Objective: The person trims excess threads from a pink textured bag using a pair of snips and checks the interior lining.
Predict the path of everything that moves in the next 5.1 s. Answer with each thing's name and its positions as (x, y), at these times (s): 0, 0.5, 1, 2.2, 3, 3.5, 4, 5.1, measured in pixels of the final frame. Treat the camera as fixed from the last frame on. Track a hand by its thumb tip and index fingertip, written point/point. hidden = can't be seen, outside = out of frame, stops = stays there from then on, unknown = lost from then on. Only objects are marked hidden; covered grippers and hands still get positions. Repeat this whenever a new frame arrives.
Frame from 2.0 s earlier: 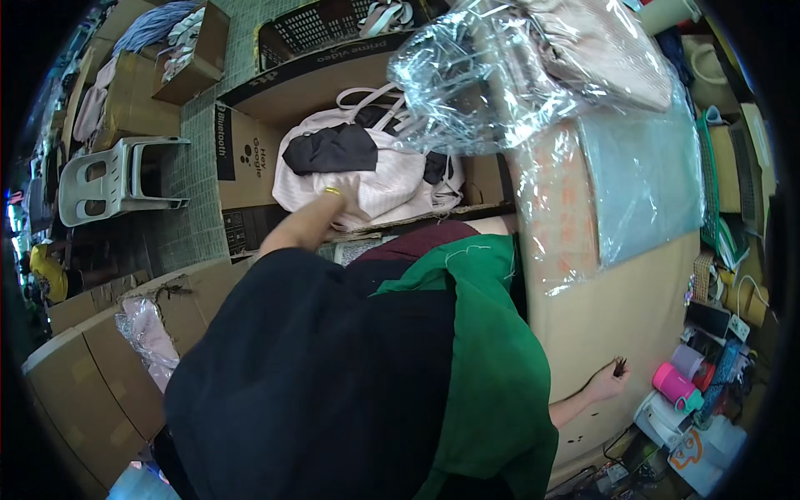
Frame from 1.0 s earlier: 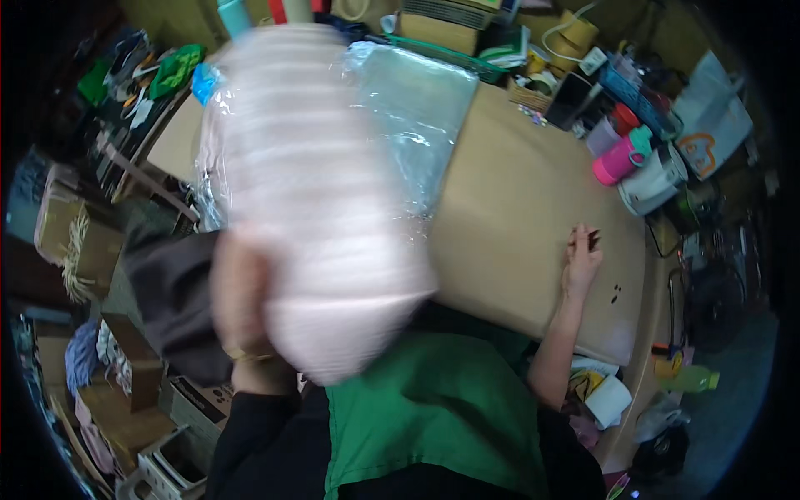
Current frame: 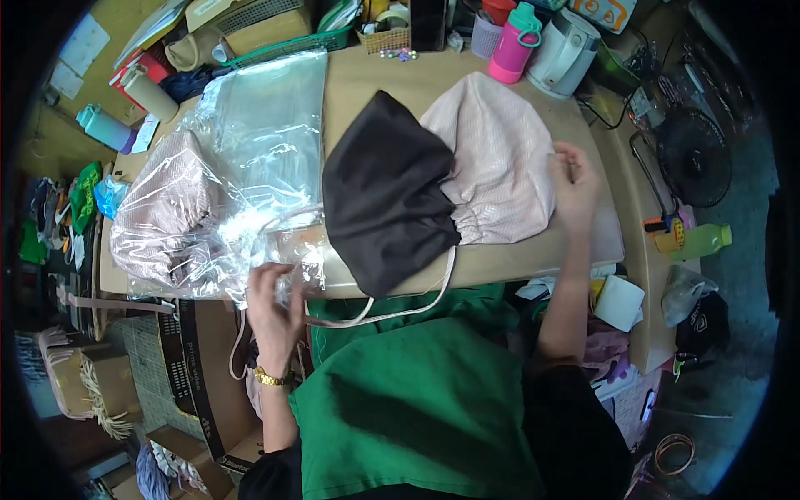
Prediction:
pink textured bag with dark lining: (444, 181) (444, 178) (446, 173) (446, 174) (447, 174) (454, 179) (446, 202) (460, 193)
black thread snips: (497, 188) (494, 183) (507, 181) (503, 179) (509, 182) (522, 167) hidden hidden
pink bag wrapped in clear plastic: (169, 212) (158, 219) (148, 224) (164, 181) (177, 223) (162, 229) stops
left hand: (300, 285)/(288, 268) (219, 226)/(220, 235) (269, 260)/(256, 243) (135, 190)/(140, 191) (139, 250)/(147, 242) (360, 263)/(353, 263) (351, 326)/(336, 337) (364, 282)/(339, 295)
right hand: (548, 159)/(555, 146) (480, 180)/(485, 180) (491, 173)/(496, 181) (488, 171)/(494, 177) (495, 173)/(501, 181) (509, 158)/(508, 165) (508, 189)/(504, 185) (429, 208)/(436, 202)

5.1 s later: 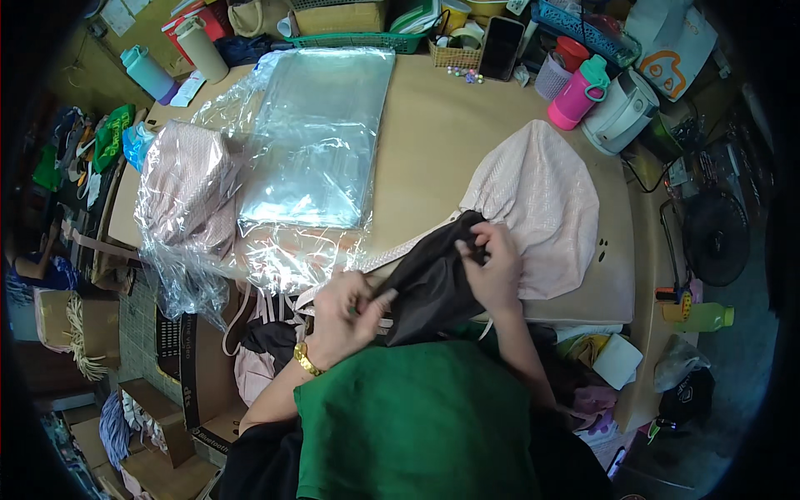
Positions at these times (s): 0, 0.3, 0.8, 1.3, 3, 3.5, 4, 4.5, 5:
pink textured bag with dark lining: (506, 231) (487, 221) (499, 214) (496, 219) (495, 205) (492, 198) (493, 197) (488, 219) (493, 192)
black thread snips: hidden (485, 281) (466, 252) hidden (467, 243) (460, 243) (457, 242) (505, 221) (522, 185)
left hand: (394, 298)/(368, 307) (358, 337)/(333, 335) (455, 295)/(444, 288) (447, 265)/(448, 252) (436, 228)/(445, 244) (437, 227)/(447, 242) (438, 227)/(447, 242) (323, 213)/(341, 237) (333, 275)/(321, 248)
right hand: (470, 237)/(478, 232) (470, 267)/(478, 260) (457, 254)/(466, 247) (468, 249)/(464, 253) (475, 255)/(478, 234) (469, 246)/(469, 225) (468, 247)/(465, 225) (478, 227)/(504, 206) (509, 184)/(526, 177)

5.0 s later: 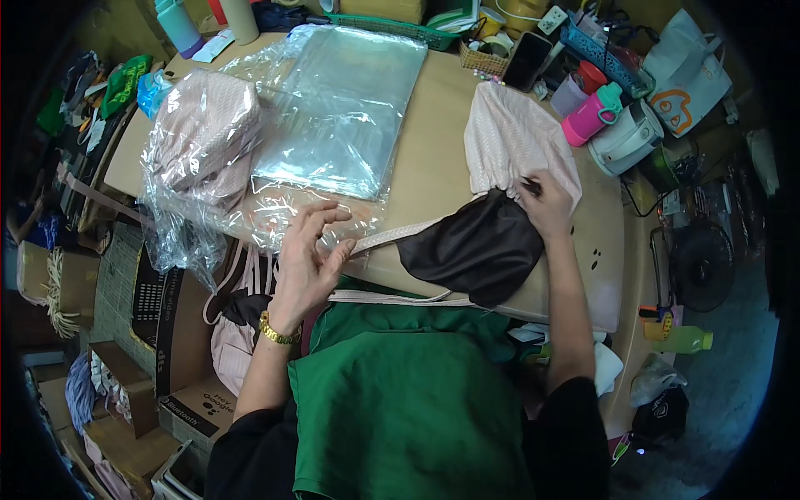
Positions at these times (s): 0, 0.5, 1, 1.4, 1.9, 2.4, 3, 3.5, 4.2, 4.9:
pink textured bag with dark lining: (504, 190) (533, 194) (543, 200) (538, 196) (542, 190) (540, 193) (542, 193) (535, 189) (532, 191) (522, 215)
black thread snips: (531, 187) (517, 213) (502, 240) (489, 261) (493, 223) (492, 210) (472, 235) hidden hidden hidden
left hand: (346, 241)/(340, 211) (421, 222)/(408, 226) (444, 309)/(449, 293) (433, 285)/(435, 254) (475, 246)/(461, 212) (430, 208)/(441, 216) (434, 212)/(446, 221) (375, 204)/(391, 222) (467, 262)/(465, 248) (407, 310)/(412, 290)
right hand: (520, 185)/(536, 181) (579, 245)/(596, 223) (505, 271)/(505, 261) (494, 264)/(492, 253) (481, 216)/(488, 215) (478, 225)/(491, 208) (475, 240)/(488, 245) (524, 238)/(546, 230) (504, 185)/(527, 157) (530, 77)/(543, 50)

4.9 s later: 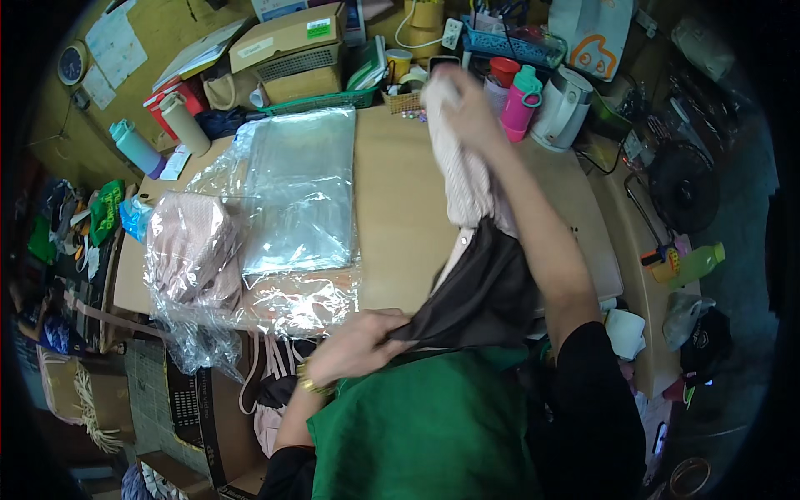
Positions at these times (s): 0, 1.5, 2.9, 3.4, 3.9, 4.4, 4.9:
pink textured bag with dark lining: (478, 231) (409, 244) stops
black thread snips: hidden (505, 184) (505, 184) (505, 184) (505, 184) (514, 181) (423, 276)
left hand: (405, 347)/(404, 329) (370, 327)/(351, 265) (407, 311)/(400, 300) (381, 294)/(382, 281) (397, 278)/(391, 281) (389, 273)/(389, 278) (390, 276)/(390, 281)
right hand: (446, 104)/(449, 73) (470, 309)/(479, 297) (472, 305)/(477, 293) (407, 282)/(410, 277) (425, 273)/(423, 270) (521, 184)/(523, 179) (421, 281)/(433, 266)

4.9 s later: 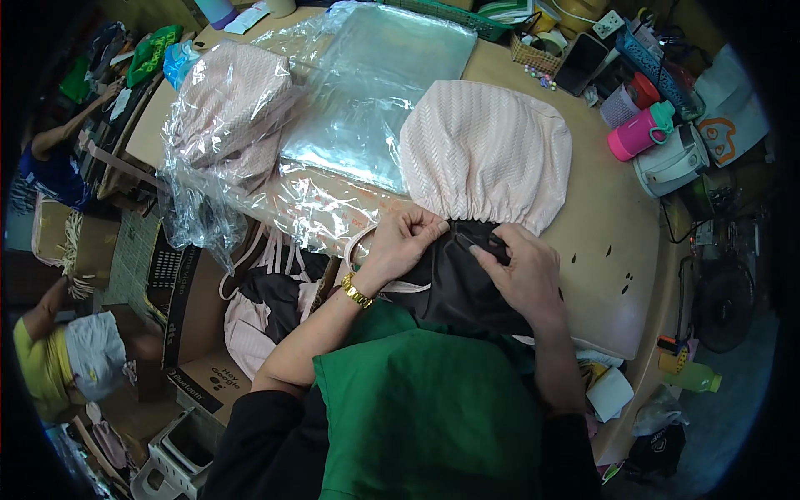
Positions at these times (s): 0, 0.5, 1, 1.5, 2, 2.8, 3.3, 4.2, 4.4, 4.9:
pink textured bag with dark lining: (481, 200) (484, 200) (483, 202) (478, 204) (498, 186) (501, 190) (555, 126) (519, 269) (509, 279) (513, 254)
black thread snips: (485, 246) (475, 236) (576, 206) (591, 225) stops
left hand: (444, 226)/(439, 230) (447, 226)/(442, 229) (373, 231)/(376, 249) (428, 312)/(417, 308) (464, 250)/(468, 224) (488, 227)/(497, 206) (639, 232)/(636, 223) (583, 331)/(604, 302) (596, 317)/(615, 293) (550, 345)/(560, 321)
right hand: (480, 251)/(499, 241) (472, 246)/(494, 239) (563, 210)/(567, 219) (517, 322)/(520, 311) (590, 247)/(586, 212) (496, 335)/(494, 324) (539, 207)/(543, 188) (554, 264)/(549, 247) (562, 254)/(555, 238) (549, 220)/(538, 205)

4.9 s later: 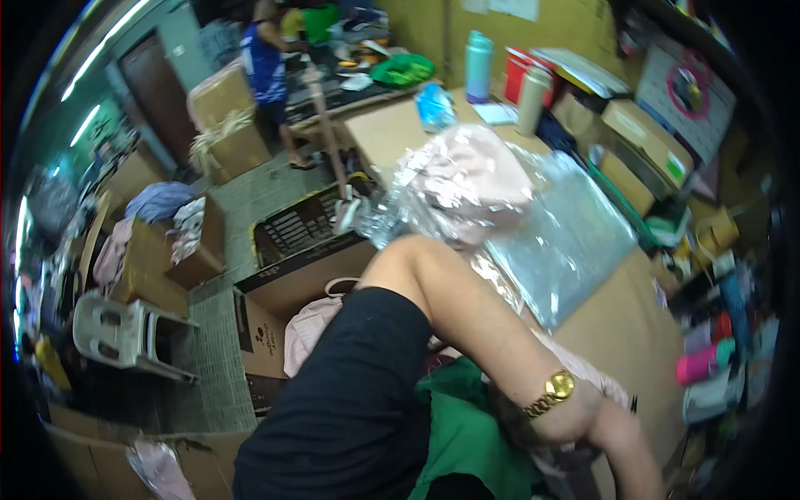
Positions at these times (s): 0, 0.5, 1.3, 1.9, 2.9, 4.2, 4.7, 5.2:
pink textured bag with dark lining: (581, 394) (601, 383) (583, 390) (564, 370) (594, 383) (581, 391) (586, 383) (636, 321)
black thread snips: (633, 408) (633, 408) (633, 408) (633, 408) hidden (613, 444) (633, 424) (650, 405)
left hand: (595, 433)/(600, 431) (549, 384)/(572, 359) (601, 379)/(607, 361) (569, 390)/(570, 380) (599, 380)/(600, 372) outside/(555, 423) (548, 401)/(596, 355) (588, 388)/(617, 337)
right hand: (615, 380)/(613, 368) (612, 425)/(606, 420) (644, 361)/(655, 349) (593, 410)/(617, 394) (655, 403)/(663, 393) (619, 422)/(632, 421) (592, 385)/(609, 358) (638, 388)/(658, 377)

